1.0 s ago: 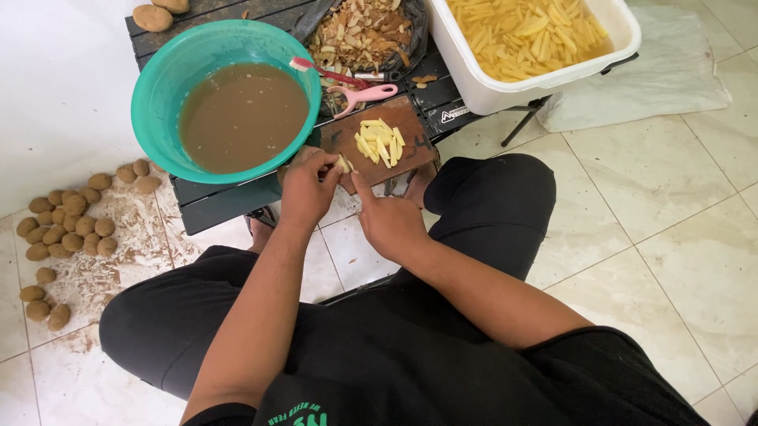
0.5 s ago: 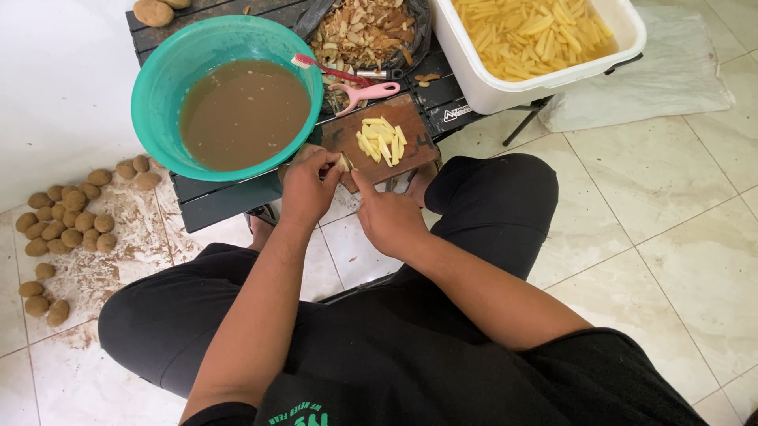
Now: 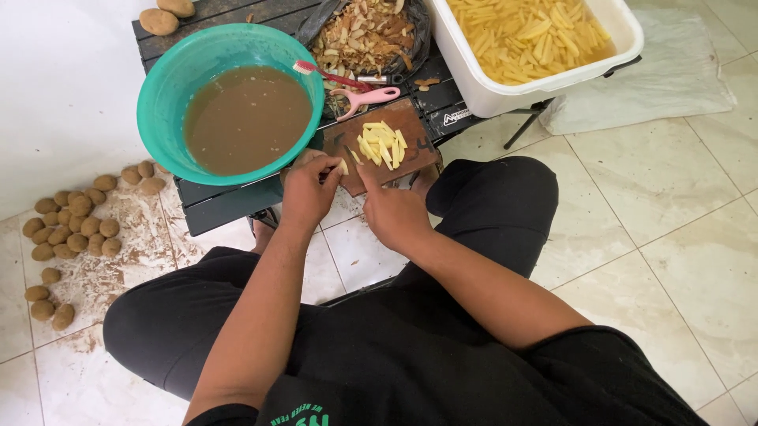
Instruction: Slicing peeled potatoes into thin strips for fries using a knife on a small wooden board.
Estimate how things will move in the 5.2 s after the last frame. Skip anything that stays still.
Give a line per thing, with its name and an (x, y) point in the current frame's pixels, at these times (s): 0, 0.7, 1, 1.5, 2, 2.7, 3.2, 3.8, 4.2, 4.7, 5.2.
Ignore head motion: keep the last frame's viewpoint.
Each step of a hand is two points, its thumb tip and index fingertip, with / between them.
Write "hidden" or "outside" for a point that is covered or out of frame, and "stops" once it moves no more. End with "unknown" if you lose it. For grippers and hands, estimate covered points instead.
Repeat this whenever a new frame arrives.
small wooden cutting board: (381, 144) (381, 144) (381, 144) (381, 144) (381, 144) (386, 158) (391, 134) (408, 50) (477, 31) (475, 53) (483, 48)
orange-handled knife: (354, 161) (346, 171) (349, 163) (345, 172) (372, 162) (456, 86) (567, 86) (595, 49) (492, 81) (526, 49) (509, 73)
pile of cut potato strips: (383, 143) (383, 143) (383, 143) (383, 143) (383, 143) (392, 151) (396, 130) (420, 33) (489, 22) (491, 45) (506, 35)
small peeled potato slice: (342, 167) (340, 170) (341, 167) (344, 168) (342, 171) (358, 190) (358, 178) (380, 88) hidden hidden hidden
left hand: (340, 165)/(339, 154) (340, 167)/(339, 159) (339, 166)/(338, 158) (338, 168)/(338, 162) (329, 200)/(325, 161) (335, 219)/(322, 191) (337, 209)/(322, 186) (358, 124)/(332, 105) (418, 97)/(401, 66) (421, 114)/(404, 83) (425, 104)/(408, 75)
right hand: (370, 200)/(365, 165) (361, 212)/(353, 175) (367, 203)/(364, 167) (363, 214)/(353, 177) (391, 193)/(376, 163) (487, 107)/(475, 92) (598, 102)/(583, 96) (606, 72)/(605, 46) (524, 100)/(506, 75) (555, 68)/(545, 48) (531, 96)/(527, 72)

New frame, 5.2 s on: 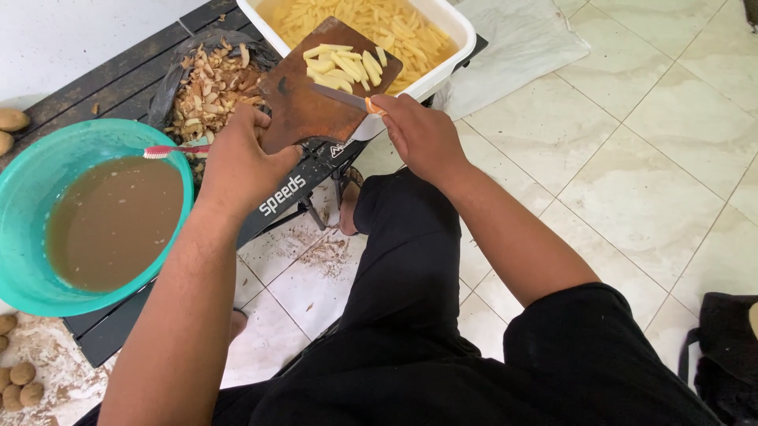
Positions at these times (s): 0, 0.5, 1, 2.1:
small wooden cutting board: (328, 84) (330, 98) (299, 186) (274, 197)
orange-handled knife: (358, 103) (389, 64) (411, 66) (359, 53)
left hand: (290, 155)/(264, 130) (293, 159)/(265, 148) (270, 272)/(249, 263) (234, 257)/(217, 234)
right hand: (386, 118)/(374, 97) (414, 83)/(406, 67) (426, 85)/(423, 73) (377, 51)/(371, 48)

